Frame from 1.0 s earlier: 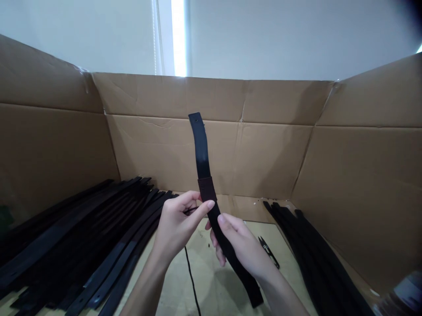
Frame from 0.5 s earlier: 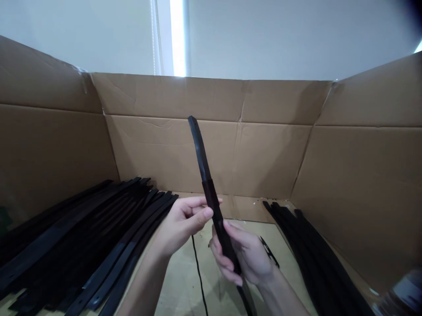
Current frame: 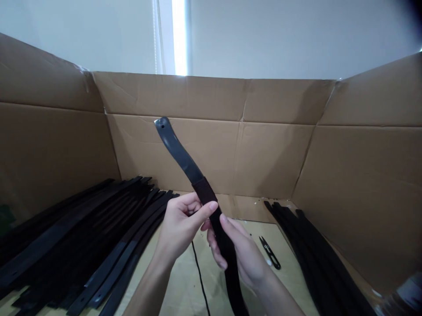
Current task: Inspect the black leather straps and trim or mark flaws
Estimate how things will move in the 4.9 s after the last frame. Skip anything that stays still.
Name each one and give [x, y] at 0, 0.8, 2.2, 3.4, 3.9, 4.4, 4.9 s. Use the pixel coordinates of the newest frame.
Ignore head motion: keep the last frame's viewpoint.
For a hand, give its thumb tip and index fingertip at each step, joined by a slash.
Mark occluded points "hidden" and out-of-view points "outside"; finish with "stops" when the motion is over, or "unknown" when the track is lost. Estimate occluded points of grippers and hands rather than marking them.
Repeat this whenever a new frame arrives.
black curved strap with wrapped middle: [216, 216] [209, 211] [206, 209] [207, 207] [204, 218] [210, 216] [200, 215]
thin dark cord: [199, 270] [201, 270] [198, 271] [198, 272] [212, 306] [200, 272] [204, 285]
left hand: [217, 203]/[210, 217] [220, 215]/[212, 218] [220, 217]/[205, 224] [219, 210]/[208, 222] [208, 236]/[213, 230] [217, 207]/[210, 217] [219, 223]/[206, 223]
right hand: [220, 213]/[207, 230] [217, 215]/[203, 247] [217, 217]/[210, 225] [212, 222]/[197, 234] [216, 230]/[197, 264] [220, 215]/[205, 234] [217, 222]/[196, 246]

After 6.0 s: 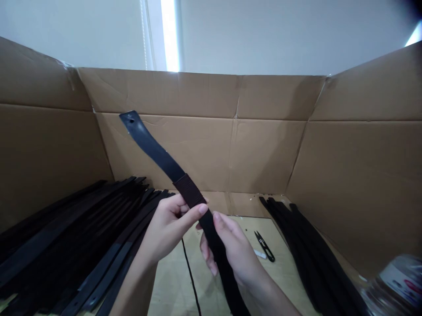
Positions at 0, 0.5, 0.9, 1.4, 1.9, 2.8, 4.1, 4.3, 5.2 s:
black curved strap with wrapped middle: [204, 216] [194, 210] [199, 209] [197, 215] [207, 206] [210, 207] [206, 216] [206, 215] [208, 213]
left hand: [207, 206]/[207, 210] [210, 216]/[199, 220] [201, 214]/[212, 209] [206, 208]/[198, 213] [203, 210]/[211, 206] [206, 207]/[198, 213] [210, 203]/[206, 205] [210, 201]/[205, 204] [204, 210]/[214, 198]
right hand: [215, 210]/[201, 229] [207, 218]/[190, 244] [210, 217]/[191, 246] [209, 215]/[191, 233] [217, 211]/[201, 238] [216, 215]/[199, 232] [215, 212]/[198, 227] [205, 218]/[198, 224] [210, 216]/[200, 232]

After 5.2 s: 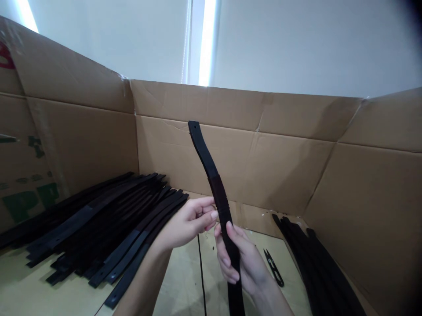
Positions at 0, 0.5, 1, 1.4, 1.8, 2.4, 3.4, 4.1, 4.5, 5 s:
thin dark cord: [201, 266] [204, 267] [202, 267] [204, 267] [206, 269] [200, 272] [199, 272] [200, 277] [205, 270] [204, 273]
left hand: [223, 214]/[232, 206] [226, 215]/[221, 218] [221, 214]/[230, 214] [226, 216]/[232, 219] [227, 225]/[228, 224] [220, 216]/[228, 216] [228, 220]/[228, 223] [221, 211]/[233, 213] [232, 214]/[226, 214] [232, 211]/[222, 222]
right hand: [227, 221]/[216, 234] [227, 220]/[214, 242] [229, 214]/[218, 226] [231, 217]/[220, 237] [228, 225]/[220, 258] [226, 216]/[219, 229] [229, 222]/[216, 245] [229, 218]/[222, 228] [234, 220]/[231, 239] [237, 211]/[223, 229]

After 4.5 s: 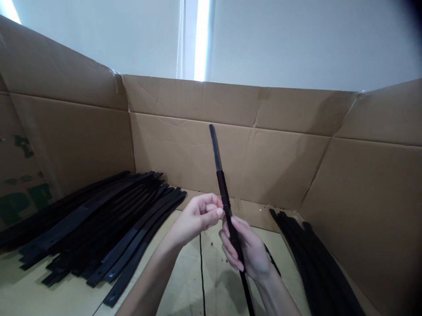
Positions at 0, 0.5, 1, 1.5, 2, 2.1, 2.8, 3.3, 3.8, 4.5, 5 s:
black curved strap with wrapped middle: [228, 214] [228, 213] [228, 205] [231, 207] [226, 204] [227, 206] [228, 216] [225, 202] [226, 202] [222, 206] [222, 204]
thin dark cord: [202, 266] [201, 269] [205, 272] [205, 269] [202, 273] [204, 276] [204, 271] [203, 272] [204, 271] [201, 271] [201, 273]
left hand: [228, 210]/[223, 210] [228, 207]/[219, 218] [230, 210]/[227, 218] [232, 215]/[227, 223] [218, 210]/[224, 222] [217, 210]/[223, 220] [228, 219]/[236, 215] [222, 206]/[227, 197] [221, 207]/[228, 198] [229, 210]/[224, 209] [215, 210]/[230, 203]
right hand: [231, 216]/[228, 234] [233, 207]/[220, 225] [232, 206]/[227, 229] [225, 214]/[221, 239] [227, 210]/[219, 224] [227, 210]/[220, 226] [231, 221]/[222, 255] [231, 209]/[220, 220] [232, 208]/[219, 224] [225, 211]/[212, 230] [228, 209]/[217, 222]

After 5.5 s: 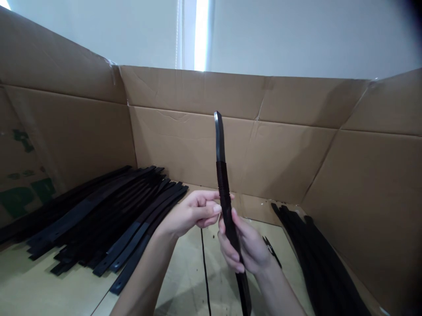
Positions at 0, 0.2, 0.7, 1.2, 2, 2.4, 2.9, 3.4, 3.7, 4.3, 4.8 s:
black curved strap with wrapped middle: [226, 208] [224, 207] [220, 196] [221, 201] [224, 202] [227, 206] [227, 211] [222, 200] [222, 190] [223, 196] [223, 195]
left hand: [224, 208]/[234, 203] [229, 210]/[228, 206] [219, 207]/[228, 200] [218, 210]/[230, 204] [226, 209]/[229, 207] [219, 208]/[233, 201] [227, 214]/[239, 211] [224, 199]/[214, 204] [216, 202]/[221, 200] [224, 206]/[229, 201] [227, 201]/[219, 208]
right hand: [230, 208]/[220, 232] [225, 210]/[216, 241] [227, 205]/[218, 218] [227, 208]/[219, 229] [226, 211]/[219, 225] [227, 209]/[218, 226] [229, 216]/[220, 247] [229, 205]/[219, 217] [231, 202]/[222, 216] [230, 207]/[223, 228] [229, 204]/[217, 221]

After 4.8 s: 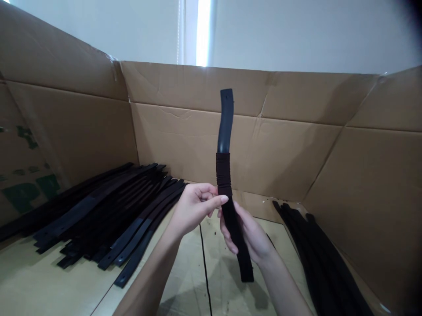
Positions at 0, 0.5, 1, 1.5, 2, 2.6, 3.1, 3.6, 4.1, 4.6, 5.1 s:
black curved strap with wrapped middle: [226, 192] [226, 191] [228, 200] [224, 191] [222, 189] [226, 188] [227, 188] [232, 195] [228, 196] [234, 203] [227, 191]
thin dark cord: [204, 259] [205, 260] [208, 259] [210, 260] [205, 262] [210, 261] [204, 261] [206, 261] [205, 257] [210, 253] [203, 252]
left hand: [230, 198]/[221, 204] [218, 200]/[229, 199] [227, 201]/[235, 200] [230, 194]/[220, 198] [212, 201]/[224, 201] [226, 200]/[232, 196] [229, 196]/[225, 198] [222, 204]/[234, 198] [222, 204]/[232, 200] [233, 199]/[229, 203] [225, 194]/[223, 193]
right hand: [231, 200]/[219, 217] [234, 198]/[223, 212] [234, 204]/[223, 223] [230, 203]/[220, 215] [228, 203]/[219, 217] [233, 208]/[222, 230] [236, 199]/[222, 213] [239, 197]/[234, 214] [236, 200]/[234, 219] [237, 202]/[224, 213] [229, 201]/[224, 212]

